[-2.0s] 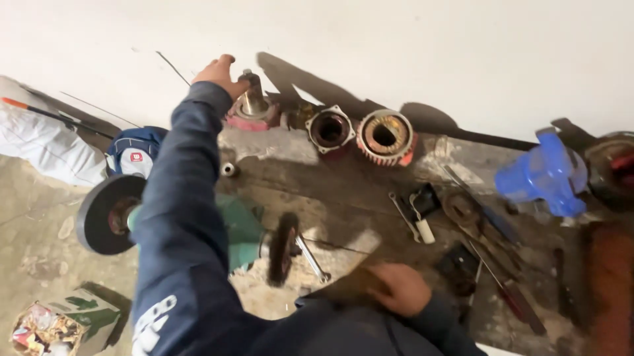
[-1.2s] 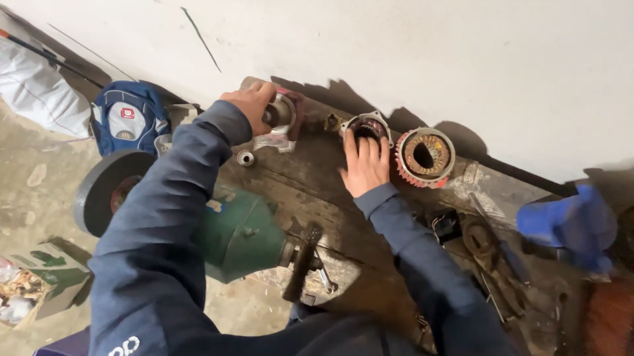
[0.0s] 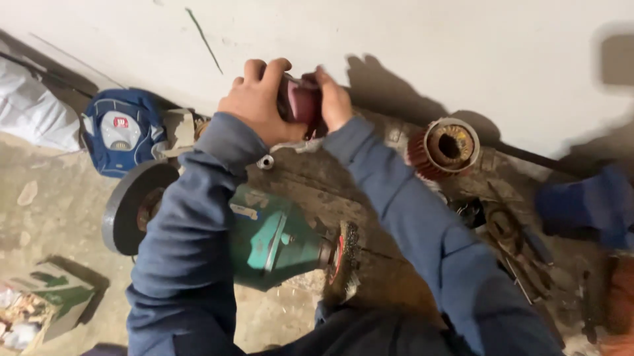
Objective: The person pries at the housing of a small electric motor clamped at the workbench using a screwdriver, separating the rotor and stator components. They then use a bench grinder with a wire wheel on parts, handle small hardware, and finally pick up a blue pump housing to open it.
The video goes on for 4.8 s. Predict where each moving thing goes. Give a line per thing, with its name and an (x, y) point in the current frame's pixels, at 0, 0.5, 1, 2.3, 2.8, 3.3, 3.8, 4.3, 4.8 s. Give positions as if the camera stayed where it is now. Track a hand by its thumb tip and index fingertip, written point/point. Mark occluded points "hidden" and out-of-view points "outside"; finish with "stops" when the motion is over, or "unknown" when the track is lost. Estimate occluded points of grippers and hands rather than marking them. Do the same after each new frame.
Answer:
rusty round metal cup: (502, 223) (502, 223) (502, 223) (502, 223) (502, 223) (502, 223) (505, 220) (423, 276) (442, 299)
small copper-coloured ring: hidden hidden (493, 297) (493, 297) (493, 297) (493, 297) (493, 297) (493, 297) (459, 307)
left hand: (302, 136)/(287, 67) (312, 129)/(285, 83) (319, 123)/(288, 80) (306, 131)/(296, 107) outside unknown
right hand: (323, 74)/(305, 80) (428, 204)/(420, 198) (408, 233)/(403, 227) (482, 310)/(479, 300) (504, 324)/(498, 313) (525, 327)/(519, 317) (535, 333)/(531, 322) (532, 323)/(534, 314) (489, 309)/(493, 300)

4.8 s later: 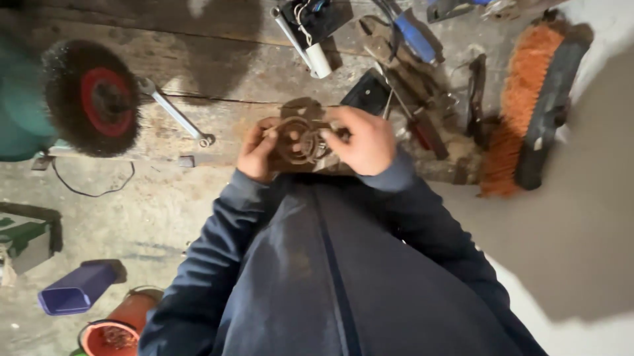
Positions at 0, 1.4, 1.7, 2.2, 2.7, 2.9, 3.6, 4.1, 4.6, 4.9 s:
rusty round metal cup: (296, 139) (262, 141) (257, 144) (227, 150) (215, 155) (214, 156) (215, 145) (302, 142) (287, 203) (248, 212)
small copper-coloured ring: (313, 142) (265, 141) (263, 146) (234, 150) (223, 156) (222, 157) (214, 147) (299, 143) (285, 205) (247, 213)
black terminal box with white capacitor: (315, 20) (292, 15) (284, 13) outside outside outside outside stops
black plastic terminal box cover: (367, 95) (289, 11) (281, 10) outside outside outside outside stops
left hand: (274, 135)/(279, 123) (258, 144)/(250, 122) (248, 147)/(243, 125) (218, 154)/(216, 133) (210, 161)/(208, 140) (209, 162)/(210, 142) (202, 146)/(201, 128) (301, 153)/(299, 121) (283, 214)/(283, 191) (242, 223)/(241, 205)
right hand: (326, 128)/(330, 114) (279, 41)/outside (277, 43)/outside (131, 5)/outside (42, 6)/(33, 48) outside/(33, 16) (241, 87)/(248, 54) (314, 164)/(321, 126) (312, 219)/(301, 184) (298, 178)/(302, 148)

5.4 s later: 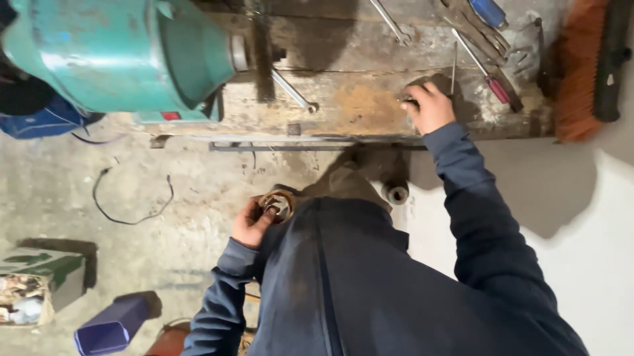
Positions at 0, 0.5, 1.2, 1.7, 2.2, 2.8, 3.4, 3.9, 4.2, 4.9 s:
rusty round metal cup: (276, 206) (273, 203) (333, 111) (344, 99) stops
small copper-coloured ring: (276, 207) (272, 204) (333, 111) (345, 99) stops
bunch of small screws: (405, 100) (395, 98) (401, 110) hidden hidden hidden (400, 102) (372, 127) (371, 128) (385, 123)
left hand: (273, 211)/(272, 198) (269, 208)/(269, 194) (332, 112)/(326, 92) (407, 127)/(419, 111) (414, 134)/(416, 129) (414, 134)/(417, 131) (397, 108)/(398, 97) (368, 107)/(379, 112) (370, 114)/(375, 108) (368, 111)/(381, 115)
right hand: (402, 104)/(406, 88) (395, 103)/(402, 95) (409, 97)/(407, 93) (443, 88)/(440, 87) (436, 85)/(432, 84) (439, 86)/(435, 85) (432, 101)/(431, 94) (429, 98)/(422, 87) (406, 123)/(406, 114) (419, 104)/(415, 95)

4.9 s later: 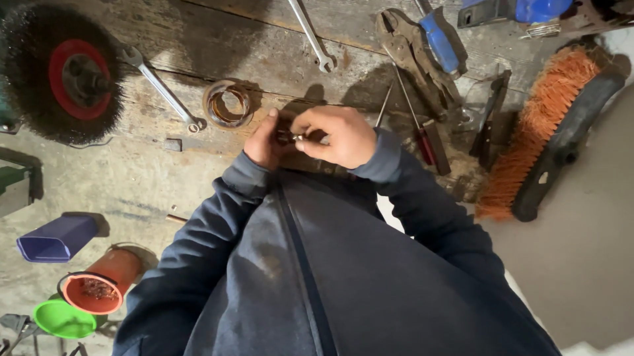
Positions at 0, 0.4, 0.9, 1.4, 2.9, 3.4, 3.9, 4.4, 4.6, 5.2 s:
bunch of small screws: (286, 135) (294, 135) (306, 140) (318, 146) hidden hidden hidden hidden hidden hidden
small dark metal bushing: hidden (353, 145) (363, 126) (369, 125) (259, 67) hidden hidden hidden hidden hidden
left hand: (274, 112)/(295, 118) (298, 121)/(305, 132) (340, 162)/(341, 156) (329, 156)/(327, 142) (14, 56)/(28, 47) outside outside outside outside outside
right hand: (304, 139)/(304, 125) (350, 148)/(350, 129) (360, 130)/(364, 114) (364, 132)/(369, 114) (260, 68)/(249, 49) outside outside outside outside outside

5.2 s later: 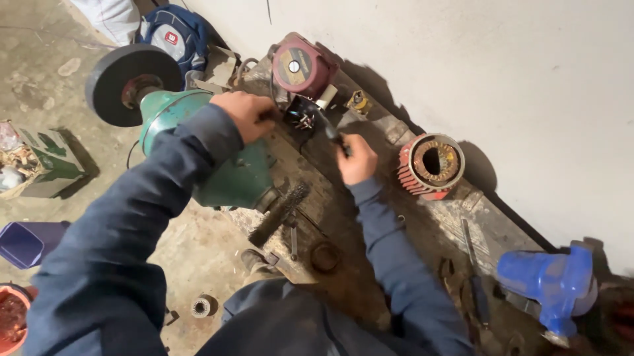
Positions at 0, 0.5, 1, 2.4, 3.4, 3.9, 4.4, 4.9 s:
rusty round metal cup: (324, 257) (324, 257) (324, 257) (289, 278) (264, 292) (254, 303) (261, 316) hidden
small copper-coloured ring: (324, 257) (324, 257) (324, 257) (289, 278) hidden hidden hidden hidden
black plastic terminal box cover: (330, 129) (263, 118) (319, 237) stops
left hand: (275, 129)/(276, 117) (277, 122)/(273, 115) (271, 110)/(268, 100) unknown
right hand: (337, 144)/(344, 141) (331, 137)/(316, 118) (350, 173)/(342, 153) (282, 298)/(286, 263) (243, 305)/(248, 285) (235, 310)/(242, 291) (246, 318)/(255, 298) (267, 330)/(278, 314)

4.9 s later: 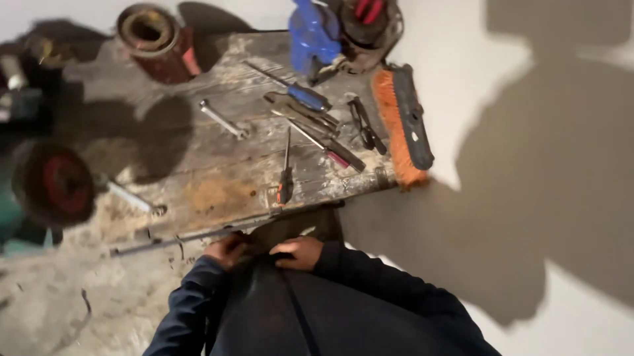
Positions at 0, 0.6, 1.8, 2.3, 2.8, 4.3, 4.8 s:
blue pump: (314, 37) (314, 37) (248, 91) (256, 210) (248, 216) (220, 216) (219, 215)
left hand: (247, 251)/(243, 241) (272, 224)/(275, 215) (252, 212)/(250, 205) (239, 266)/(182, 215) (236, 253)/(176, 221) (214, 239)/(172, 218) (198, 233)/(176, 216)
right hand: (280, 267)/(273, 254) (294, 189)/(295, 177) (243, 71)/(249, 57) (262, 165)/(248, 161) (242, 164)/(241, 174) (236, 190)/(233, 186) (254, 218)/(242, 188)

